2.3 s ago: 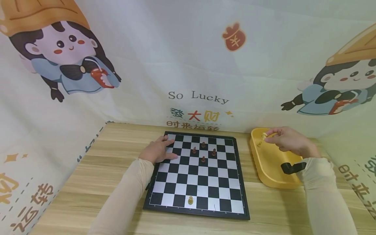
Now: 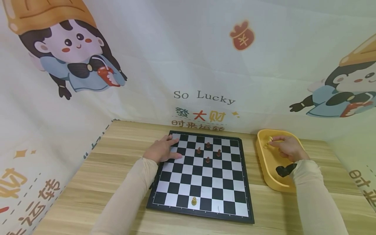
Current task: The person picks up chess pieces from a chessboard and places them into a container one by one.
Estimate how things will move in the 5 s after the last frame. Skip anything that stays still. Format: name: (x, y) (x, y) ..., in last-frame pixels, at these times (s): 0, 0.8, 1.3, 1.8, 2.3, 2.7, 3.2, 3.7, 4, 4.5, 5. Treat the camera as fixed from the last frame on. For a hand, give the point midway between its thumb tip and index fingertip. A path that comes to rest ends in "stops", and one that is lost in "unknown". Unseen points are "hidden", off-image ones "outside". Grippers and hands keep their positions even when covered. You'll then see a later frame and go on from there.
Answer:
right hand: (258, 141) (260, 141) (261, 133) (251, 131) (238, 133) (229, 137) (216, 146) (205, 156) (199, 164) (191, 176) (187, 185)

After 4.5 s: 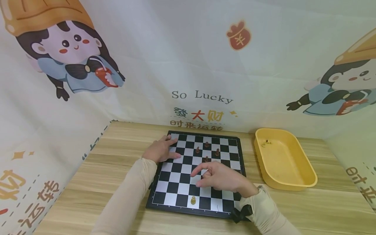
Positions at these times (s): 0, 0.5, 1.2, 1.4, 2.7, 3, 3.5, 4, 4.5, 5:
gold chess pawn: (193, 200) (193, 200) (193, 200) (193, 200) (193, 202) (194, 202) (194, 201) (193, 201) (199, 191) (209, 179)
right hand: (189, 175) (186, 185) (187, 193) (187, 195) (189, 198) (189, 198) (189, 197) (189, 197) (194, 188) (203, 177)

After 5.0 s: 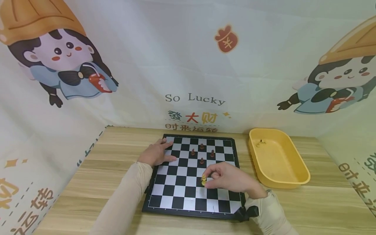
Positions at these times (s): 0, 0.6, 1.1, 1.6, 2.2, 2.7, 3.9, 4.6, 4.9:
gold chess pawn: (204, 180) (216, 170) (230, 162) (242, 153) (255, 136) (258, 132) (261, 136) stops
right hand: (198, 178) (210, 169) (223, 163) (233, 154) (245, 137) (248, 134) (250, 138) stops

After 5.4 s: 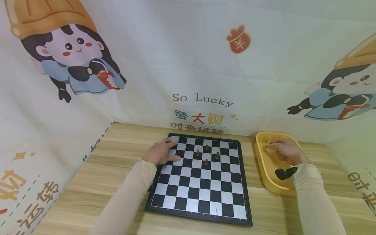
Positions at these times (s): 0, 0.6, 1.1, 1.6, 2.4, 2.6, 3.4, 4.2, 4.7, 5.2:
right hand: (257, 143) (258, 143) (256, 136) (247, 131) (225, 132) (219, 136) (210, 148) (210, 153) stops

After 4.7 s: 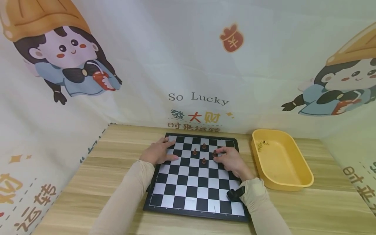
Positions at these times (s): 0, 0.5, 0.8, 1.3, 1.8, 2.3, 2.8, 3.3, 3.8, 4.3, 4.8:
dark red-brown chess pawn: (215, 154) (215, 153) (215, 154) (214, 154) (213, 153) (214, 151) (220, 149) (230, 149) (240, 145) (255, 139) (260, 138)
right hand: (208, 153) (208, 153) (208, 153) (207, 153) (207, 153) (207, 151) (212, 149) (222, 149) (231, 146) (244, 141) (250, 139)

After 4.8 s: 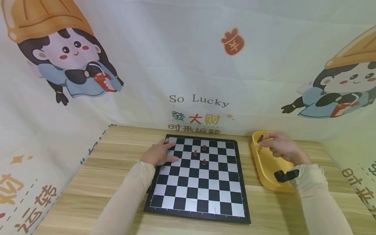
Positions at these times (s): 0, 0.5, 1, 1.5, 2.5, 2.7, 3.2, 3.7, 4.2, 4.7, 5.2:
dark red-brown chess pawn: (260, 139) (266, 140) (267, 141) (266, 142) stops
right hand: (250, 141) (254, 141) (255, 142) (254, 144) (254, 138) (251, 135) (231, 135) (215, 143) (201, 150) (197, 155) (195, 158)

